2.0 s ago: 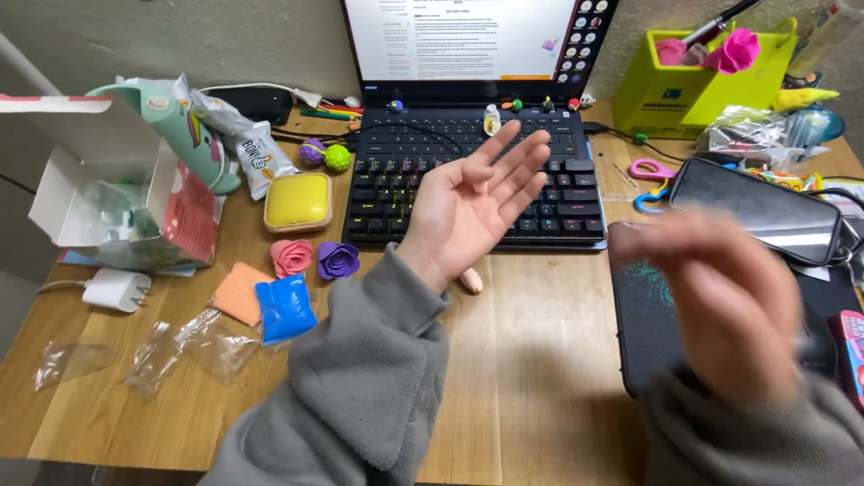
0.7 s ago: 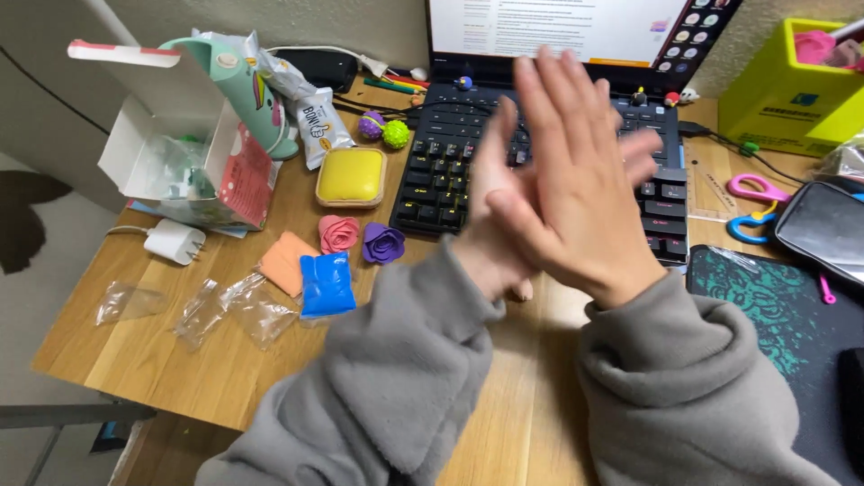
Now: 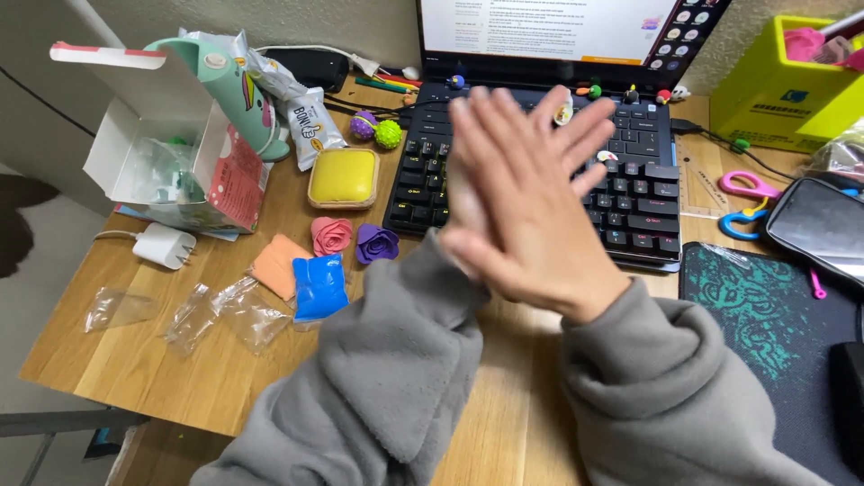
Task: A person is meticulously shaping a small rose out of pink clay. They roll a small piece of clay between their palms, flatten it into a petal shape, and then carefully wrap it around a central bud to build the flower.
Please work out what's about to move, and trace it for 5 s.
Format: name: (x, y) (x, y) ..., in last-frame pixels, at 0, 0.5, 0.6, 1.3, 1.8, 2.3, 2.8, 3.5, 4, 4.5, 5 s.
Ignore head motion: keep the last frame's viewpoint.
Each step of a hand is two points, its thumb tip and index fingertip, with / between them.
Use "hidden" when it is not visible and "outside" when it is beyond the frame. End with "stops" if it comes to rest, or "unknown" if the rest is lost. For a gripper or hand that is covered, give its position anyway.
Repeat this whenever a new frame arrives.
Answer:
small pale pink clay piece (petal): hidden hidden hidden hidden hidden (500, 281) (502, 289) (504, 301) (541, 285) (567, 252) (566, 252)
left hand: (489, 119)/(574, 89) (476, 131)/(573, 80) (467, 138)/(554, 73) (455, 139)/(528, 80) (479, 172)/(565, 163) (501, 207)/(556, 204) (497, 224)/(556, 224) (488, 218)/(550, 222) (510, 219)/(549, 215) (555, 259)/(559, 217) (564, 270)/(562, 229)
right hand: (446, 234)/(461, 110) (436, 274)/(432, 126) (446, 259)/(442, 114) (441, 262)/(430, 129) (419, 305)/(407, 192) (587, 283)/(571, 273) (498, 319)/(500, 296) (503, 306)/(508, 291) (543, 291)/(549, 272) (575, 253)/(574, 246) (575, 251)/(575, 243)

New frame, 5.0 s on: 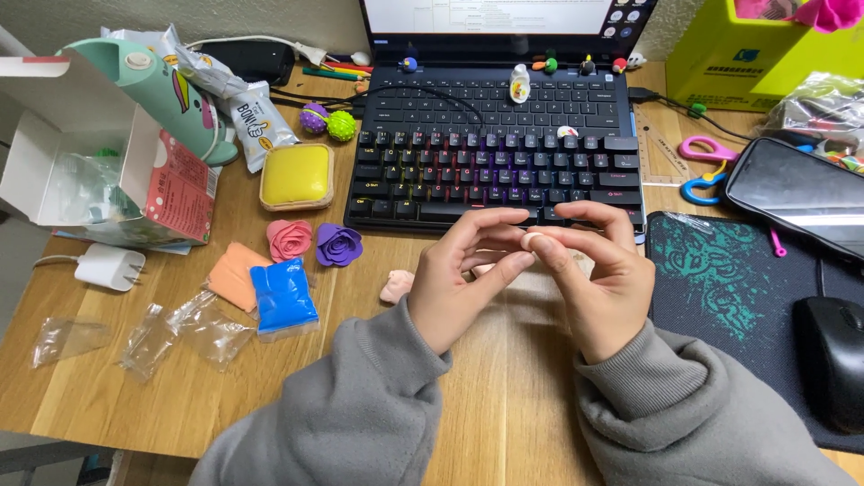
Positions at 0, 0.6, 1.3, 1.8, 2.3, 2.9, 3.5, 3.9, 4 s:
right hand: (539, 238)/(538, 229) (534, 241)/(530, 230) (537, 241)/(532, 236) (533, 248)/(528, 238) stops

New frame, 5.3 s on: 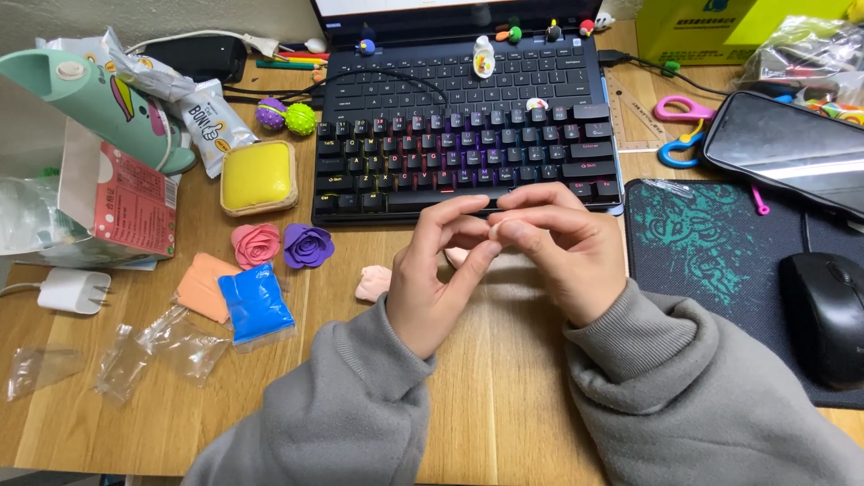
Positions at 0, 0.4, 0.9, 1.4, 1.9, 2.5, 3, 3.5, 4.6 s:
right hand: (505, 224)/(497, 221) (505, 226)/(492, 211) (502, 229)/(491, 208) (512, 221)/(490, 200) (523, 221)/(484, 189) (508, 223)/(501, 222) (495, 236)/(496, 211) (504, 226)/(501, 221) (517, 220)/(488, 212)

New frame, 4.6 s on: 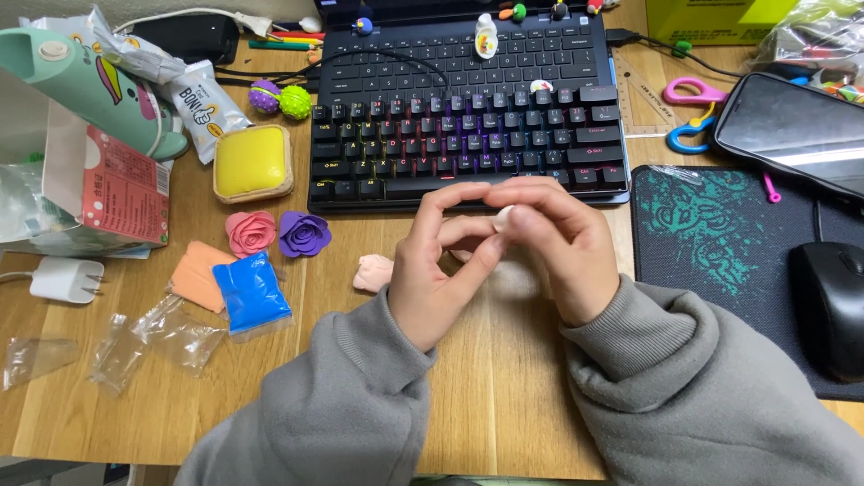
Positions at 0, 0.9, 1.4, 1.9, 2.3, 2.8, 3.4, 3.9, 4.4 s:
left hand: (501, 239)/(487, 190) (493, 234)/(481, 188) (495, 235)/(483, 190) (493, 235)/(481, 189) (489, 225)/(476, 186) (492, 231)/(482, 192) (492, 229)/(479, 191) (483, 227)/(466, 180) (492, 232)/(471, 183)
right hand: (519, 208)/(489, 200) (514, 209)/(519, 192) (513, 210)/(512, 203) (510, 213)/(508, 209) (497, 218)/(489, 199) (505, 213)/(488, 207) (511, 208)/(495, 213) (503, 214)/(496, 207) (503, 215)/(500, 208)

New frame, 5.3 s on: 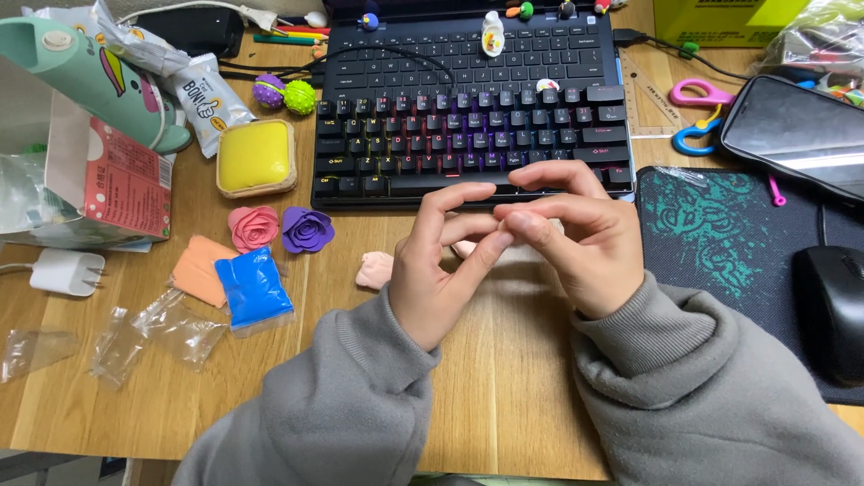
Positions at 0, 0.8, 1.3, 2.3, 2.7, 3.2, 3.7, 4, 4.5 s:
left hand: (501, 236)/(489, 193) (500, 232)/(486, 186) (494, 225)/(482, 181) (489, 223)/(480, 183) (488, 224)/(479, 181) (490, 232)/(475, 177) (495, 232)/(476, 177) (496, 233)/(485, 183) (500, 234)/(488, 185)
right hand: (511, 217)/(506, 206) (515, 211)/(498, 203) (506, 215)/(499, 198) (532, 198)/(504, 191) (511, 213)/(509, 210) (498, 220)/(503, 202) (505, 217)/(505, 207) stops

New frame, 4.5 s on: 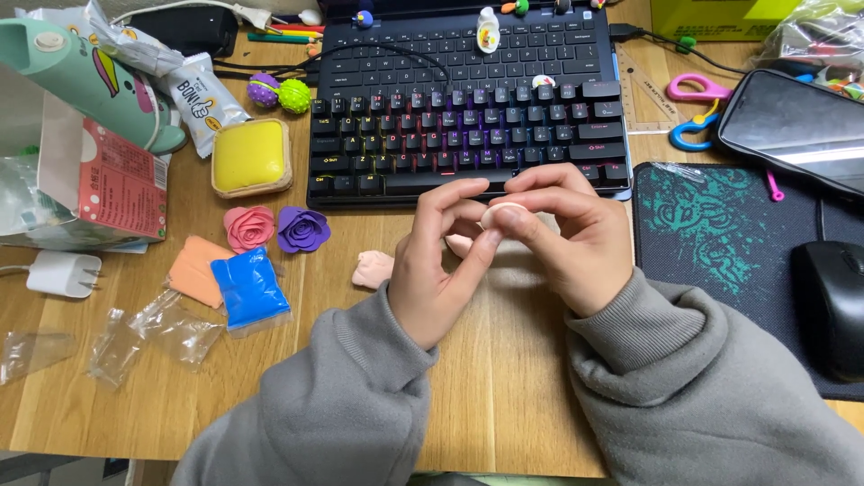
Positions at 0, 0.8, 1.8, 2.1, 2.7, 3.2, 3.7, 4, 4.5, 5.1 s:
small pale pink clay piece (petal): (502, 213) (501, 215) (521, 139) (533, 186) (518, 229) (529, 209) (524, 217) (535, 210) stops
left hand: (494, 232)/(481, 183) (490, 235)/(482, 185) (510, 159)/(509, 98) (527, 199)/(536, 145) (523, 240)/(528, 190) (524, 229)/(540, 221) (525, 237)/(528, 239) (522, 232)/(528, 235) (523, 232)/(531, 231) (513, 221)/(517, 207)
right hand: (501, 214)/(501, 198) (500, 218)/(497, 199) (517, 144)/(514, 134) (534, 191)/(534, 179) (524, 220)/(523, 209) (538, 205)/(531, 190) (529, 215)/(527, 197) (525, 220)/(522, 189) (533, 214)/(532, 199) (538, 210)/(544, 202)

